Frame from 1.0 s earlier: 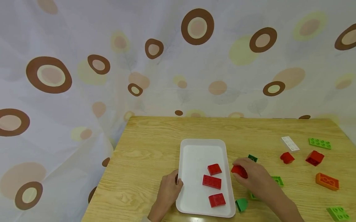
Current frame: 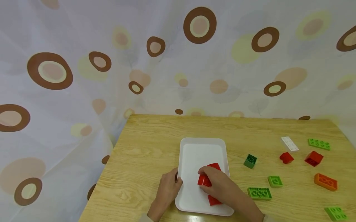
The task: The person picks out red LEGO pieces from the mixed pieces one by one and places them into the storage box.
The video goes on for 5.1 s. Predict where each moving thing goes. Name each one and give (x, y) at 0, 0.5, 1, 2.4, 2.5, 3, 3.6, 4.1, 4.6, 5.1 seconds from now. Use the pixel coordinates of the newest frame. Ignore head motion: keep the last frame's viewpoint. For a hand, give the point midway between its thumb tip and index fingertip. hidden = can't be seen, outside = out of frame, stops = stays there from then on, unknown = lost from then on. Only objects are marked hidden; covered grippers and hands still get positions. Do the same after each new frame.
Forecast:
red curved LEGO brick: (204, 181) (198, 195) (193, 193) stops
right hand: (203, 179) (197, 194) (192, 192) (222, 170) (226, 167) (252, 154) (274, 155) (278, 155) (281, 156) (283, 158)

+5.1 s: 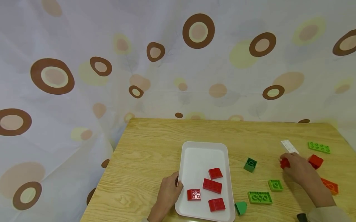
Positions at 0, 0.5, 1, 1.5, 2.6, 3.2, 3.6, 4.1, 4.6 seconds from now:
small red square LEGO brick: (285, 163) (285, 163) (276, 151) (245, 153) (219, 159) (215, 159) stops
right hand: (283, 161) (283, 161) (273, 150) (244, 152) (220, 159) (216, 159) (216, 159) (216, 157) (218, 153)

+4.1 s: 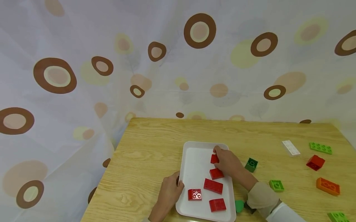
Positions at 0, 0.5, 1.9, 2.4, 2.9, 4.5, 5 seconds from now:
right hand: (217, 157) (219, 153) (274, 144) (291, 145) (303, 150) unknown

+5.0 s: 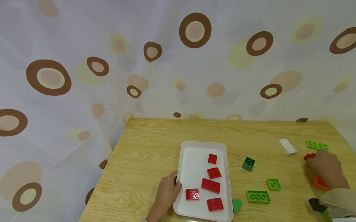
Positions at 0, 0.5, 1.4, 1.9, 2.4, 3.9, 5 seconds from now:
tall red LEGO brick: hidden (308, 153) (277, 140) (250, 144) (233, 150) (200, 165) (198, 169)

